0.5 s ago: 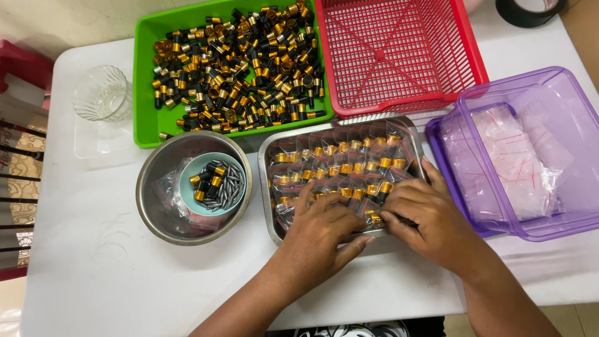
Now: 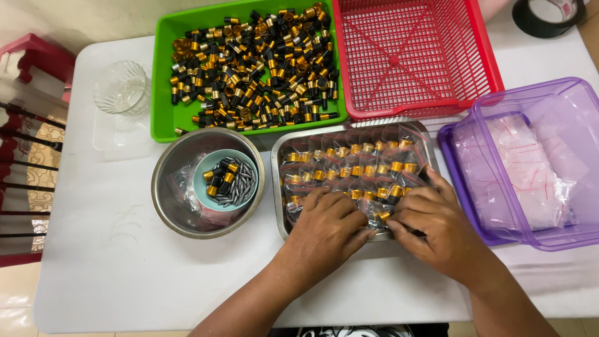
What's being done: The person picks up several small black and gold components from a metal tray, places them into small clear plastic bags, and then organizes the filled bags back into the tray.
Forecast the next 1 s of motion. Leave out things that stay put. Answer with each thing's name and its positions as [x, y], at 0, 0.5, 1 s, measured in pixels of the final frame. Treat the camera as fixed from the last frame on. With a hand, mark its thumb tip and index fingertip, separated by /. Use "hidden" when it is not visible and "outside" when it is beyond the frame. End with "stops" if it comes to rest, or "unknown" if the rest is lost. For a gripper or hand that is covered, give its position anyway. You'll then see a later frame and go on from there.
right hand: [391, 224]/[398, 228] [384, 225]/[382, 222] [386, 224]/[385, 225]

